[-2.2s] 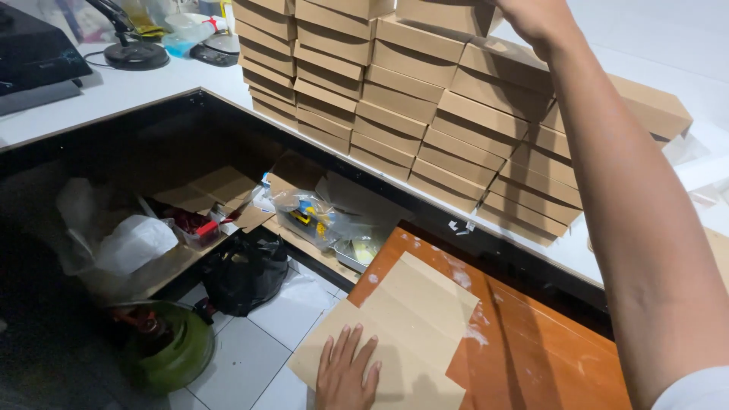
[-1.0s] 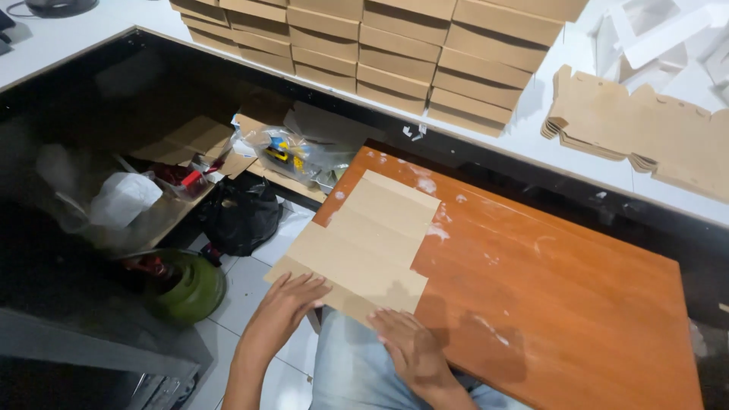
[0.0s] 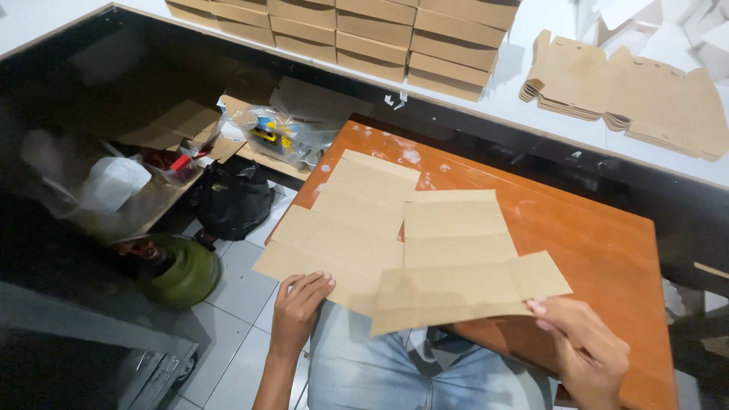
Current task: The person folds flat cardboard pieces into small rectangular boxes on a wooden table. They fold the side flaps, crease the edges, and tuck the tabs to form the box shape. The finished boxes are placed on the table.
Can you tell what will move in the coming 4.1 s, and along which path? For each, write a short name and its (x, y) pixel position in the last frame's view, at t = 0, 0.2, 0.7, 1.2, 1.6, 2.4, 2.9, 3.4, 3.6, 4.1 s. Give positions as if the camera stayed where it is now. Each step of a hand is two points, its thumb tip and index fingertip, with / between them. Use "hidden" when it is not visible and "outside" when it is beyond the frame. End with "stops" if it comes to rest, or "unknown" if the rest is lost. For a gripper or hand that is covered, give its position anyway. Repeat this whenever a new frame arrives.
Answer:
flat brown cardboard box blank: (458, 268) (474, 275) (502, 269) (520, 265) (515, 261) (509, 280) (509, 260) (509, 261) (506, 259) (513, 261)
left hand: (317, 287)/(332, 285) (321, 295)/(339, 276) (455, 344)/(486, 331) (451, 288)/(464, 277) (478, 312)/(487, 288) (457, 326)/(468, 314) (467, 261)/(478, 246) (486, 275)/(492, 254) (485, 272)/(488, 252) (490, 270)/(485, 251)
right hand: (540, 320)/(537, 316) (555, 345)/(554, 340) (548, 324)/(546, 319) (550, 317)/(544, 305) (472, 323)/(482, 290) (521, 348)/(514, 334) (534, 277)/(522, 263) (487, 280)/(492, 260) (501, 287)/(516, 264) (478, 285)/(492, 253)

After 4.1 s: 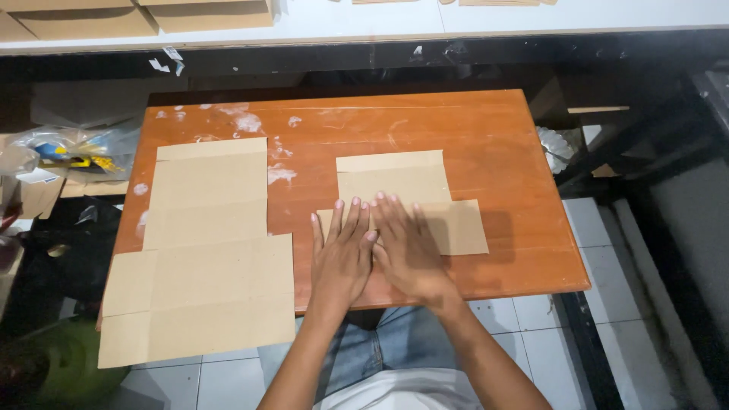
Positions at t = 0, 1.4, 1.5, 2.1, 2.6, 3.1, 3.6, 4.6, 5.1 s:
flat brown cardboard box blank: (398, 207) (401, 258) (398, 255) (398, 256) (405, 222) (403, 228) (399, 228) (385, 221) (376, 216)
left hand: (376, 231)/(368, 207) (392, 373)/(395, 332) (399, 372)/(408, 325) (422, 328)/(429, 290) (419, 299)/(443, 273) (403, 214)/(388, 180) (374, 155)/(370, 139) (352, 154)/(350, 140) (366, 172)/(369, 142)
right hand: (376, 245)/(378, 203) (402, 185)/(398, 137) (395, 184)/(391, 138) (382, 196)/(368, 163) (382, 155)/(370, 126) (378, 161)/(365, 136) (389, 155)/(376, 134) (403, 147)/(406, 147) (403, 188)/(399, 186)

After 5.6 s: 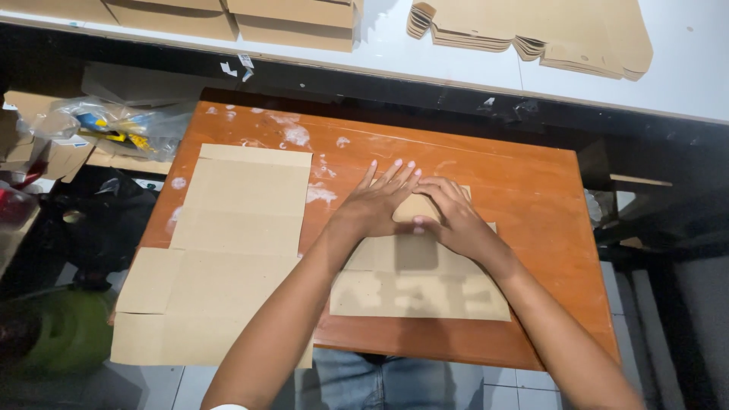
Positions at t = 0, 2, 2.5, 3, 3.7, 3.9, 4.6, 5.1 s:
flat brown cardboard box blank: (418, 255) (417, 261) (420, 270) (418, 265) (405, 265) (406, 265) (407, 275) (416, 281)
left hand: (421, 230)/(422, 177) (376, 201)/(382, 170) (351, 352)/(335, 355) (362, 354)/(332, 322) (371, 359)/(383, 329) (359, 359)/(383, 340) (366, 360)/(364, 344) (359, 352)/(318, 306)
right hand: (414, 221)/(414, 198) (596, 340)/(591, 335) unknown

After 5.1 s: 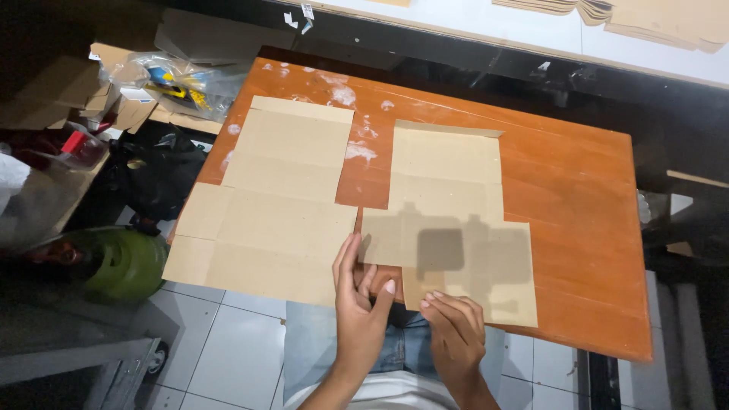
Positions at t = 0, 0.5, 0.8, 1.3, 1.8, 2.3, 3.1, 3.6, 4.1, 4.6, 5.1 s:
left hand: (388, 280)/(353, 237) (405, 278)/(422, 250) (424, 292)/(419, 250) (431, 303)/(414, 259) (415, 305)/(416, 256) (419, 305)/(414, 242) (438, 244)/(420, 205) (436, 245)/(420, 210) (436, 245)/(423, 212) (431, 186)/(412, 153) (426, 154)/(402, 121)
right hand: (427, 308)/(422, 310) (428, 311)/(424, 312) (427, 317)/(418, 306) (401, 249)/(405, 212) (405, 253)/(404, 212) (419, 193)/(410, 159) (432, 183)/(415, 164) (416, 205)/(399, 183) (415, 169)/(409, 144) (422, 168)/(420, 135) (438, 158)/(451, 117)

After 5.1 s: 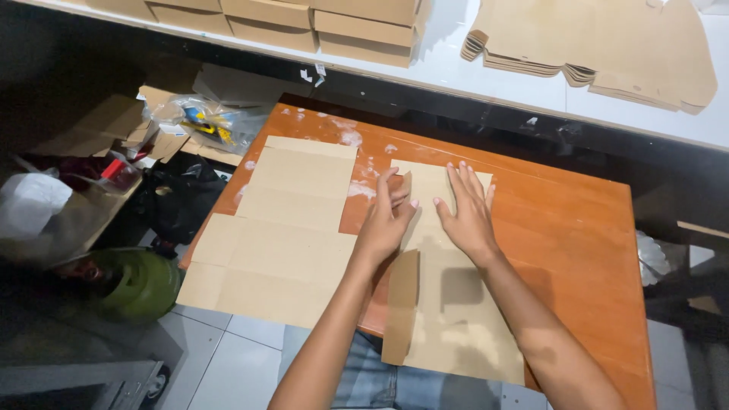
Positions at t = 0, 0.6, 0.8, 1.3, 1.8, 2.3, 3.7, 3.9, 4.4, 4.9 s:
left hand: (420, 199)/(400, 168) (444, 242)/(420, 207) (445, 241)/(418, 208) (445, 241)/(418, 208) (444, 241)/(419, 208) (444, 240)/(420, 205) (440, 234)/(429, 209) (440, 236)/(432, 212) (446, 238)/(430, 212) (449, 239)/(429, 208)
right hand: (436, 201)/(449, 165) (417, 199)/(402, 189) (404, 196)/(402, 182) (398, 178)/(402, 165) (392, 168)/(392, 155) (421, 199)/(408, 173) (480, 193)/(491, 166) (472, 193)/(471, 175) (459, 202)/(462, 186) (466, 207)/(478, 168)

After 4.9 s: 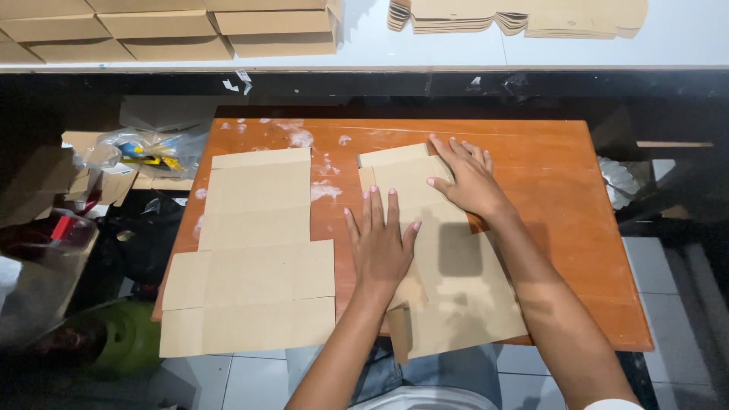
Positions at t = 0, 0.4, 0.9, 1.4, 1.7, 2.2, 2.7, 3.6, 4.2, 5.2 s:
left hand: (420, 220)/(394, 193) (409, 222)/(395, 187) (381, 217)/(399, 194) (395, 222)/(403, 192) (386, 221)/(400, 192) (423, 220)/(402, 190) (419, 219)/(402, 193) (407, 223)/(406, 192) (438, 239)/(439, 218) (440, 247)/(451, 218)
right hand: (430, 183)/(433, 140) (428, 182)/(439, 127) (428, 177)/(443, 143) (431, 175)/(430, 150) (424, 170)/(416, 166) (426, 176)/(408, 154) (428, 217)/(419, 202) (445, 214)/(450, 183) (462, 215)/(453, 192) (447, 275)/(475, 218)

